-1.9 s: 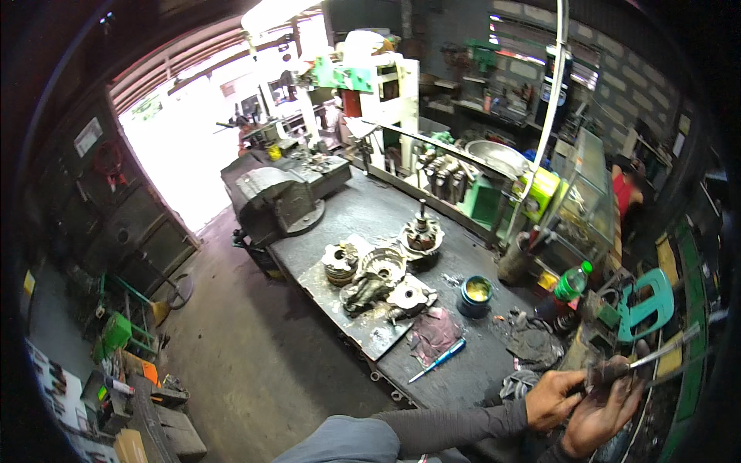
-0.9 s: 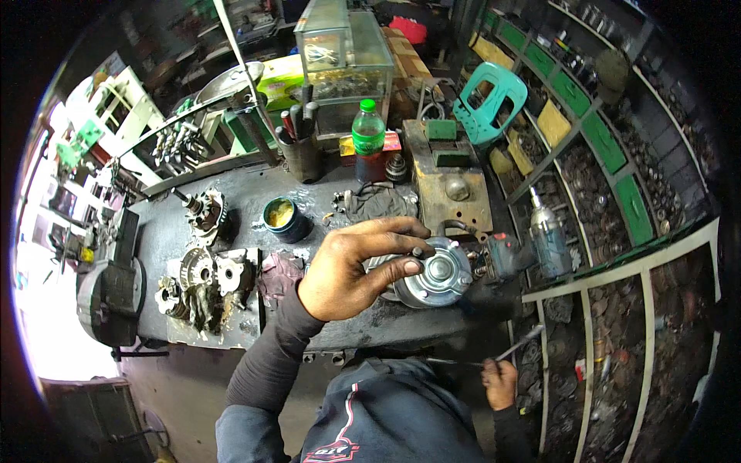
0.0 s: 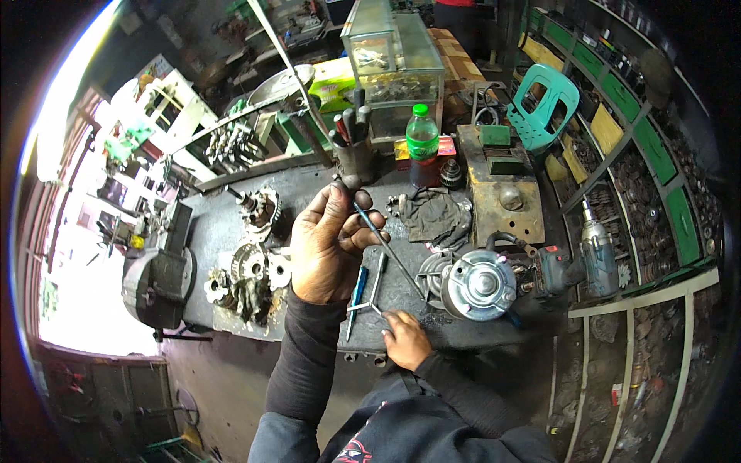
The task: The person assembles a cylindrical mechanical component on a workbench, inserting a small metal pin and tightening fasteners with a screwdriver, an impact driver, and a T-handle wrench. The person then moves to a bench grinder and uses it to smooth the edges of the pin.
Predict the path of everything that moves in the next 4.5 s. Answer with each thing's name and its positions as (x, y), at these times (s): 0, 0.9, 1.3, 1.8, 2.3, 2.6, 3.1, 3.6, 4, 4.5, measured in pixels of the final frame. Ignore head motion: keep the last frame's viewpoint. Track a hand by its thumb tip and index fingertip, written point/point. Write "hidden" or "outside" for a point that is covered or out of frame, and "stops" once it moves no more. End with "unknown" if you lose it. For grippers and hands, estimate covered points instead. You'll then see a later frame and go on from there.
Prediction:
Y-shaped metal socket wrench: (372, 304) (350, 312) stops
long bolt with blue sleeve: (382, 241) (359, 283) (354, 285) (365, 290) (398, 315) (419, 325) (422, 327) (426, 337) (431, 329) (412, 347)
long bolt with red sleeve: (504, 304) (504, 304) (504, 304) (504, 304) (504, 304) (504, 299) (503, 302) (507, 299) (531, 290) (506, 417)
left hand: (328, 187)/(354, 180) (305, 242)/(334, 226) (302, 248)/(330, 230) (340, 276)/(338, 232) (387, 283)/(386, 247) (436, 297)/(432, 256) (438, 302)/(434, 255) (419, 301)/(443, 264) (428, 298)/(437, 254) (421, 307)/(423, 252)
right hand: (383, 332)/(385, 316) (405, 350)/(407, 335) (403, 349)/(404, 334) (411, 340)/(413, 335) (531, 331)/(545, 311) (515, 305)/(523, 292) (528, 308)/(515, 284) (539, 298)/(533, 281) (598, 199)/(586, 144) (449, 311)/(442, 268)

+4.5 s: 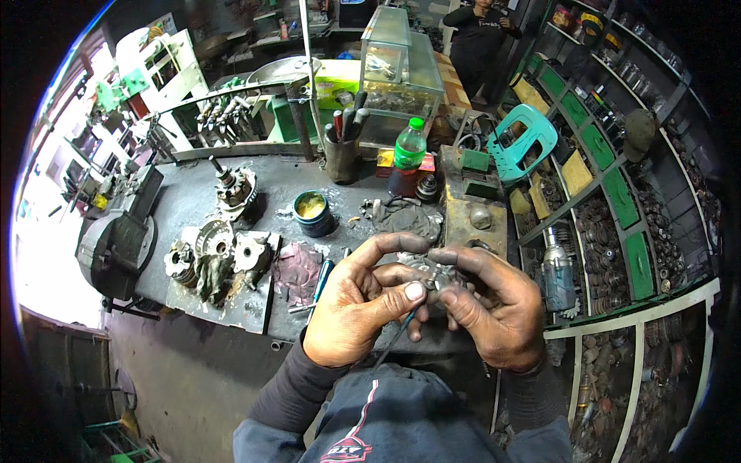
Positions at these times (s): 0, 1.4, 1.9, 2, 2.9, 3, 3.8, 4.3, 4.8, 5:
long bolt with blue sleeve: (402, 328) (409, 311) (411, 329) (421, 325) (420, 341) (417, 340) (422, 343) (424, 344) (400, 344) (403, 322)
long bolt with red sleeve: (498, 388) (433, 359) (455, 328) (447, 330) (427, 337) (424, 339) (429, 341) (429, 342) (474, 333) (442, 358)
left hand: (417, 288)/(418, 242) (406, 313)/(418, 319) (420, 285)/(437, 287) (422, 290)/(437, 288) (422, 301)/(426, 287) (422, 307)/(426, 288) (428, 320)/(428, 287) (433, 319)/(428, 288) (415, 317)/(425, 298) (399, 334)/(405, 308)
right hand: (442, 294)/(437, 256) (456, 354)/(458, 331) (480, 290)/(472, 260) (470, 292)/(457, 261) (446, 302)/(443, 272) (448, 298)/(443, 273) (452, 295)/(444, 273) (452, 296)/(447, 275) (489, 270)/(469, 254) (435, 315)/(430, 280)

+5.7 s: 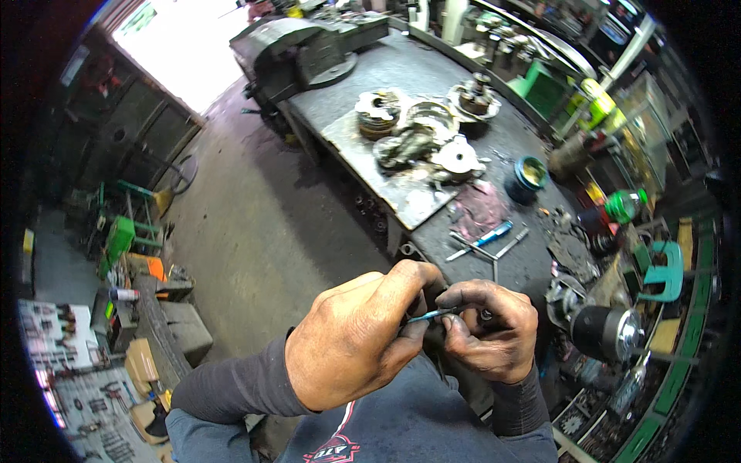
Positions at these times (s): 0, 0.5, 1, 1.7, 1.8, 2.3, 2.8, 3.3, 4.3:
long bolt with blue sleeve: (419, 318) (184, 192) (154, 117) (183, 53) (194, 45) (230, 8) outside outside outside
left hand: (416, 329)/(432, 283) (173, 201)/(172, 191) (148, 122)/(148, 117) (177, 55)/(180, 52) (188, 47)/(191, 43) (226, 8)/(228, 6) outside outside outside
right hand: (446, 320)/(445, 296) (201, 193)/(200, 179) (160, 116)/(161, 113) (187, 53)/(188, 54) (198, 46)/(198, 46) (234, 7)/(235, 9) outside outside outside

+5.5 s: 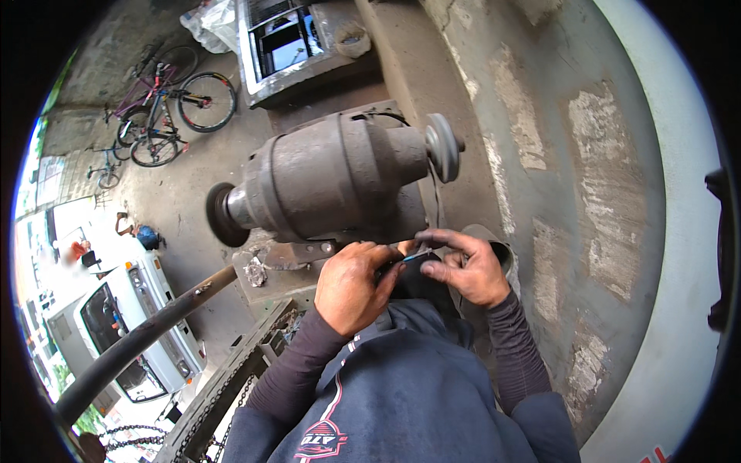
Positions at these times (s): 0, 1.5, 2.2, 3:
long bolt with blue sleeve: (408, 258) (445, 194) stops
left hand: (400, 268)/(397, 257) (440, 205)/(435, 201) stops
right hand: (430, 267)/(427, 247) (471, 186)/(470, 177) stops

